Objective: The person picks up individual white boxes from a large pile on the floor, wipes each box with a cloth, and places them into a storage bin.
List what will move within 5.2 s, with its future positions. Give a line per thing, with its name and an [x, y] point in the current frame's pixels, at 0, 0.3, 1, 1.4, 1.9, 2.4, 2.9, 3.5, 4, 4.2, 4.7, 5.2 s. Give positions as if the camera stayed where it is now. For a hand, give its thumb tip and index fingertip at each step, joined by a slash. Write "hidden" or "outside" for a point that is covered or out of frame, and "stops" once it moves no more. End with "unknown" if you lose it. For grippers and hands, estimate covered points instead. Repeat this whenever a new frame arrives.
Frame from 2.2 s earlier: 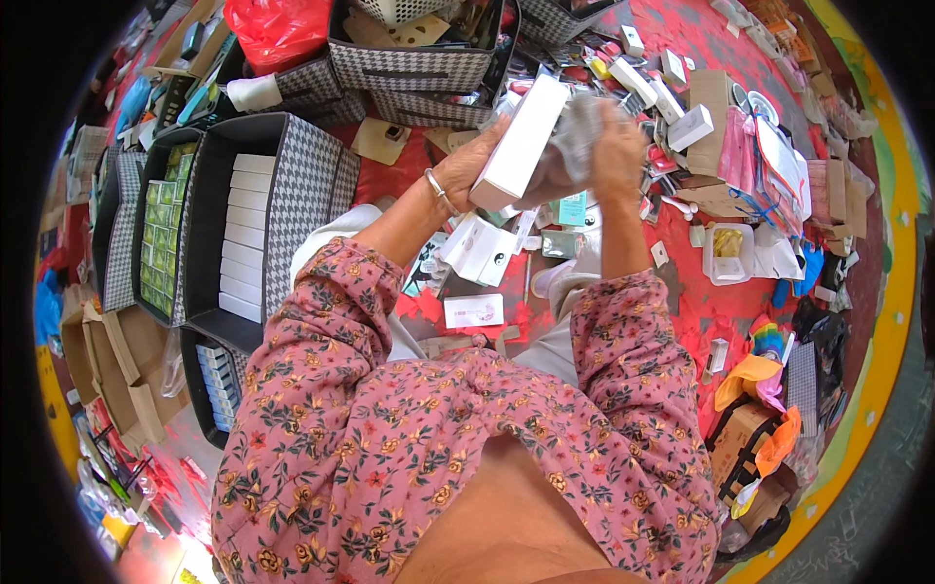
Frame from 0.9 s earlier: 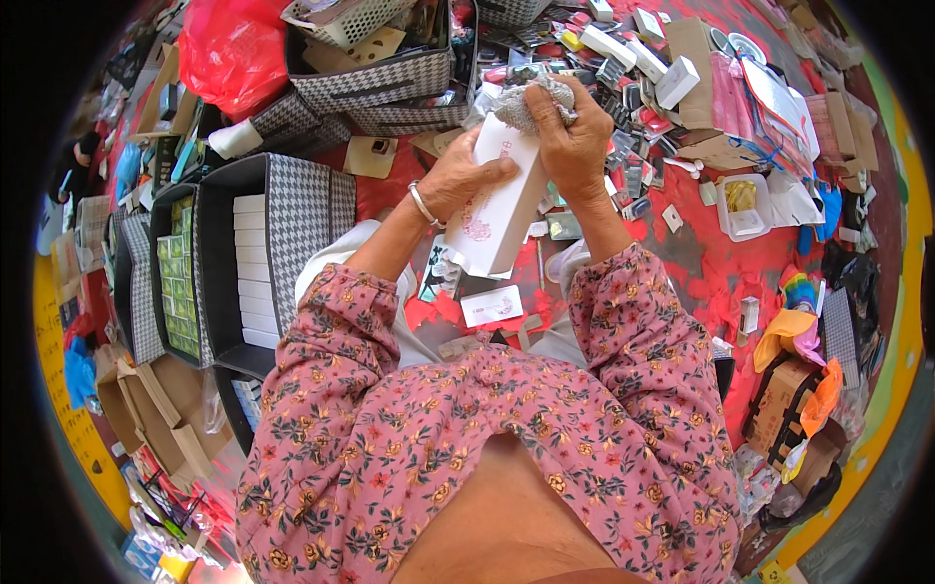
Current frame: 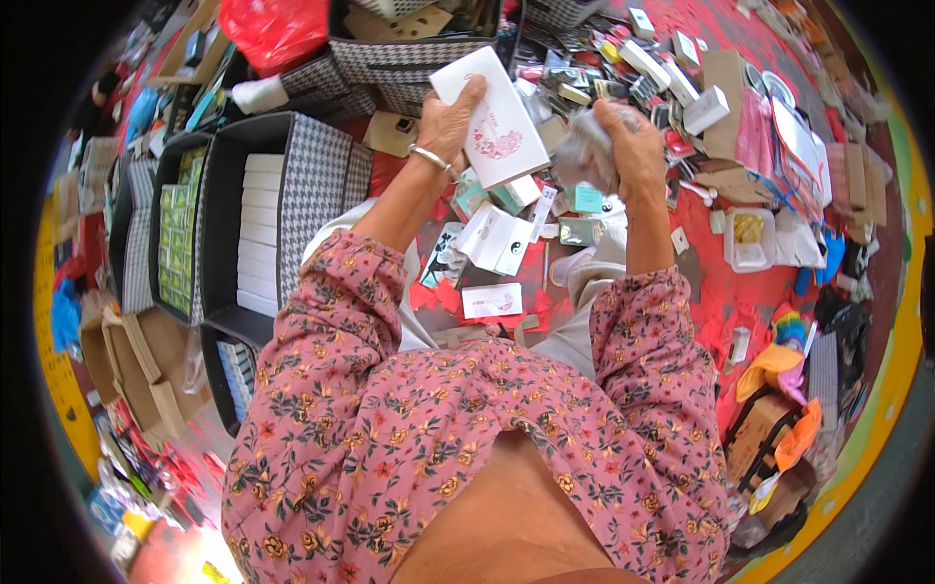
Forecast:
white box with pink floral print: [489, 117] [496, 114] [507, 112] [502, 148] [503, 124] [505, 102] [514, 107] [536, 110] [514, 120] [498, 131] [523, 105] [535, 107]
grey wiping cloth: [587, 150] [545, 181] [558, 96] [548, 117] [515, 87] [591, 138] [548, 171] [559, 170] [536, 163] [525, 173] [533, 167] [554, 160]
left hand: [484, 81]/[472, 79] [467, 68]/[451, 65] [485, 91]/[532, 96] [487, 100]/[533, 107] [466, 99]/[508, 100] [484, 75]/[502, 69] [497, 89]/[518, 86] [534, 147]/[524, 83] [500, 170]/[475, 130] [488, 180]/[469, 143] [532, 160]/[531, 118] [530, 122]/[539, 96]
right hand: [598, 105]/[593, 110] [547, 125]/[540, 137] [500, 139]/[509, 125] [494, 137]/[491, 128] [478, 140]/[472, 130] [627, 90]/[616, 98] [525, 121]/[529, 124] [548, 105]/[541, 107] [523, 103]/[518, 104] [506, 112]/[502, 115] [526, 109]/[537, 100] [553, 93]/[551, 93]

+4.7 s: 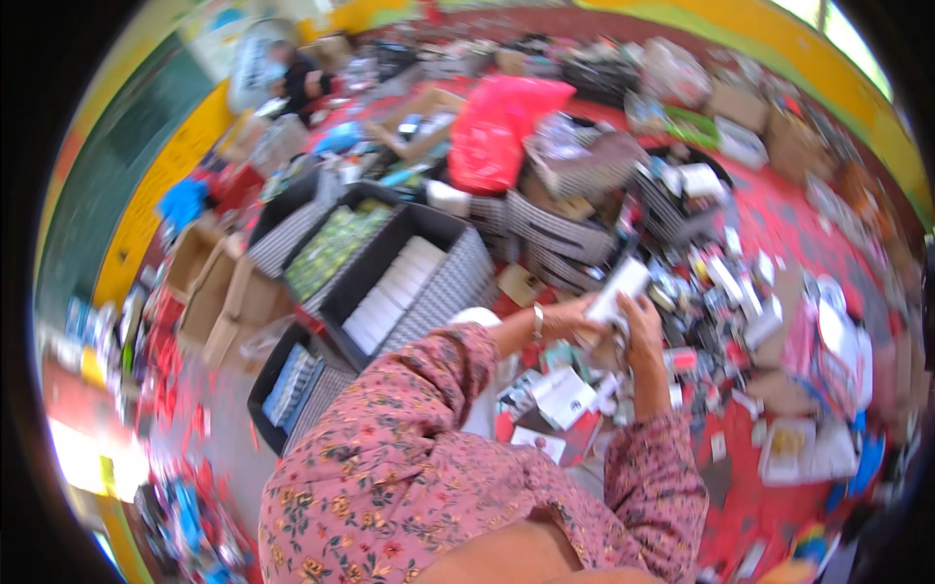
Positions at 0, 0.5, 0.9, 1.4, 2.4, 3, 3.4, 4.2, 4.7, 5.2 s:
white box with pink floral print: [618, 292] [639, 289] [653, 310] [660, 313] [629, 287] [627, 283] [599, 261] [605, 275] [614, 305] [607, 268]
grey wiping cloth: [611, 342] [626, 337] [648, 326] [639, 322] [636, 299] [586, 332] [636, 346] [632, 340] [670, 335] [607, 339]
left hand: [609, 329]/[620, 303] [617, 302]/[631, 289] [615, 313]/[634, 311] [609, 293]/[623, 311] [629, 289]/[632, 269] [626, 297]/[627, 277] [588, 247]/[631, 262] [602, 257]/[623, 268] [617, 278]/[635, 295] [629, 308]/[610, 267]
right hand: [619, 295]/[631, 293] [638, 287]/[640, 289] [653, 286]/[657, 281] [657, 280]/[660, 289] [648, 278]/[657, 282] [591, 321]/[602, 321] [655, 301]/[648, 309] [650, 297]/[650, 294] [692, 287]/[691, 297] [596, 304]/[615, 292]

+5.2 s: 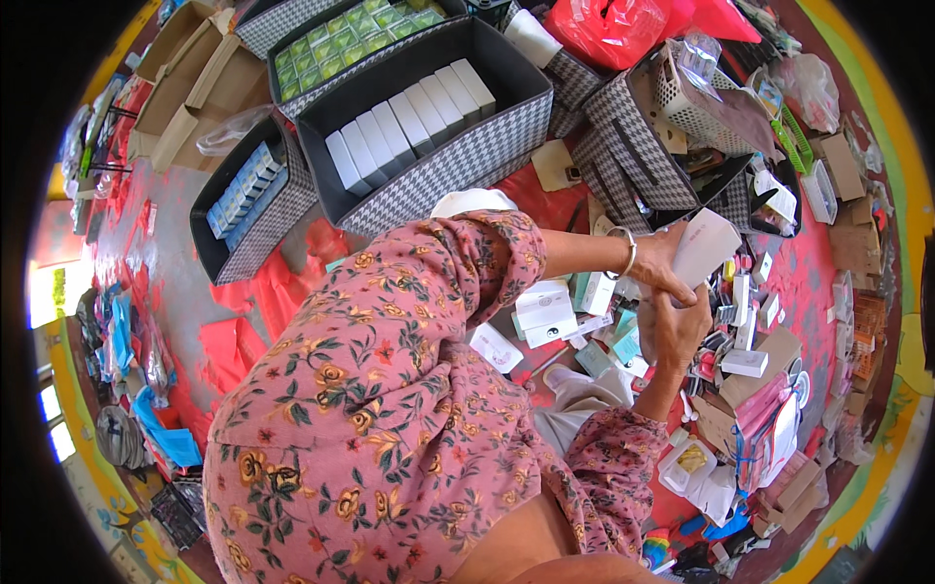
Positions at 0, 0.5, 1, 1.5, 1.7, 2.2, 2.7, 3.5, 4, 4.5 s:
white box with pink floral print: [698, 251] [502, 43] [506, 68] [489, 66] [498, 77] stops
grey wiping cloth: [652, 318] [645, 324] [638, 323] [632, 329] [635, 331] [647, 327] [668, 331] hidden hidden hidden
white box with gold emblem: [598, 292] [598, 292] [598, 292] [598, 292] [598, 292] [598, 292] [598, 292] [601, 284] [578, 307] [579, 318]
white rectangular box: [547, 311] [547, 311] [547, 311] [547, 311] [547, 311] [547, 311] [547, 311] [547, 311] [560, 321] [580, 324]
left hand: [687, 301]/[685, 236] [515, 33]/[515, 42] [510, 58]/[509, 79] [508, 86]/[501, 71] [503, 97]/[502, 89] [488, 79]/[472, 70] [644, 223]/[647, 213] [661, 230]/[664, 230] [668, 245]/[670, 251] [667, 226]/[671, 223]
right hand: [665, 279]/[685, 276] [680, 293]/[679, 288] [665, 307]/[667, 305] [658, 313]/[660, 308] [662, 318]/[663, 314] [672, 310]/[674, 311] [685, 311]/[689, 316] [577, 303]/[591, 313] [567, 330]/[575, 330] [572, 345]/[575, 344]

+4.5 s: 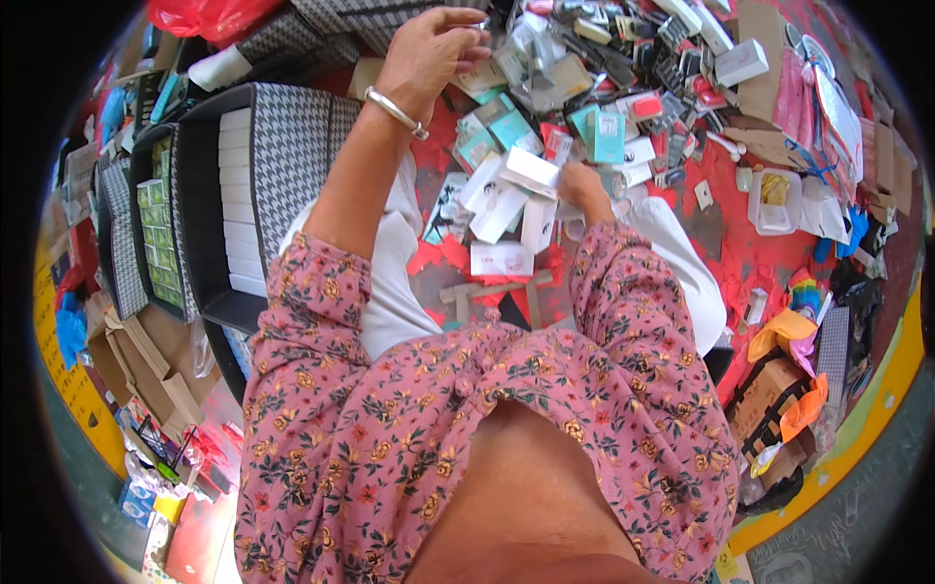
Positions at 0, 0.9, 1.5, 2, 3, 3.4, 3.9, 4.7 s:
grey wiping cloth: hidden [567, 125] [567, 125] [567, 125] [581, 166] [548, 180] [544, 177] [535, 161]
small teal and grey box: [598, 182] [598, 182] [598, 182] [598, 182] [595, 122] [550, 139] [537, 126] [551, 125]
clear plastic package with tan card: [558, 82] [558, 82] [563, 95] [583, 87] stops
left hand: [471, 32]/[480, 23] [412, 24]/[410, 10] [418, 24]/[425, 10] [415, 26]/[426, 12] [428, 24]/[437, 11] [429, 22]/[440, 10] [435, 26]/[450, 13] [443, 27]/[457, 14]
right hand: [563, 187]/[567, 182] [508, 109]/[507, 107] [585, 83]/[586, 84] [510, 150]/[535, 126] [606, 122]/[598, 126] [559, 137]/[559, 135] [544, 144]/[550, 110] [538, 127]/[542, 135]

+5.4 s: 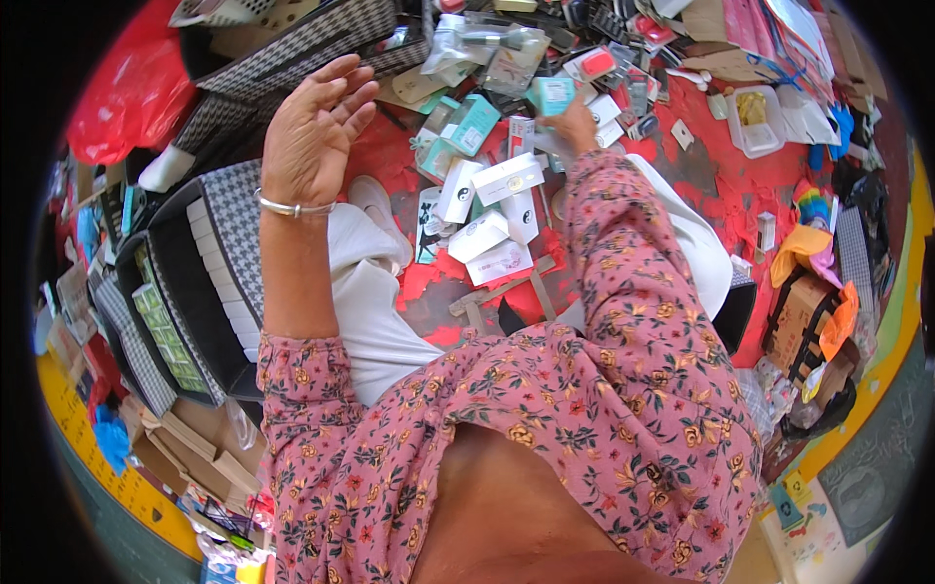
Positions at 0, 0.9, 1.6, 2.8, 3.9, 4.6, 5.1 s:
grey wiping cloth: [552, 143] [543, 153] [577, 142] [571, 143] [561, 107] [548, 7] [554, 21]
white yin-yang box with round emblem on back: [608, 133] [608, 133] hidden hidden [518, 28] [391, 36] [475, 79]
flat teal box with white label: [552, 96] [488, 138] stops
small teal box: hidden [542, 102] [524, 122] stops
left hand: [334, 80]/[351, 63] [361, 77]/[379, 63] [385, 76]/[401, 65] [387, 90]/[406, 78] [460, 75]/[463, 52] [333, 61]/[376, 39] [417, 86]/[473, 80]
right hand: [539, 125]/[575, 103] [546, 119]/[562, 106] [595, 115]/[606, 120] [581, 104]/[605, 115] [545, 16]/[518, 30] outside outside

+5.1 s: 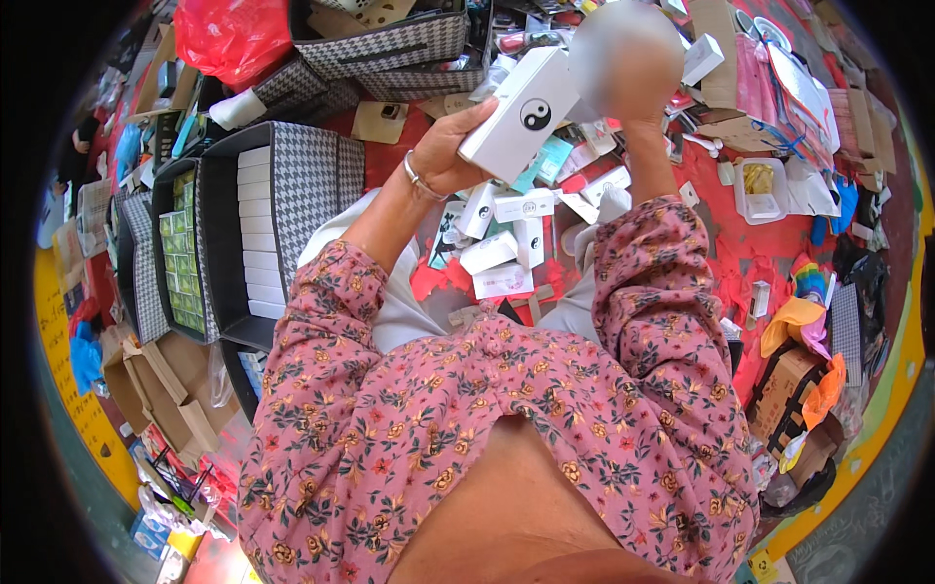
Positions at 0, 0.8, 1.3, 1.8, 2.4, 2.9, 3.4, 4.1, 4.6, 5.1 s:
grey wiping cloth: [596, 70] [532, 149] [528, 139] [499, 119] [517, 71] [529, 161] [598, 144] [604, 69] [514, 80] [548, 159]
white yin-yang box with round emblem on back: [522, 114] [504, 96] [484, 96] [507, 85] [496, 107] [477, 83] [504, 119] [501, 86] [509, 110] [506, 68]
left hand: [487, 93]/[527, 101] [461, 72]/[503, 76] [454, 74]/[496, 78] [485, 90]/[515, 98] [475, 84]/[501, 80] [456, 62]/[456, 54] [455, 61]/[491, 69] [458, 76]/[493, 80] [487, 90]/[517, 89] [468, 73]/[486, 58]
right hand: [619, 30]/[628, 38] [518, 72]/[511, 81] [512, 69]/[511, 86] [500, 78]/[508, 69] [509, 70]/[516, 62] [497, 102]/[503, 98] [556, 130]/[529, 105] [649, 26]/[641, 30] [528, 57]/[541, 54] [548, 52]/[532, 75]

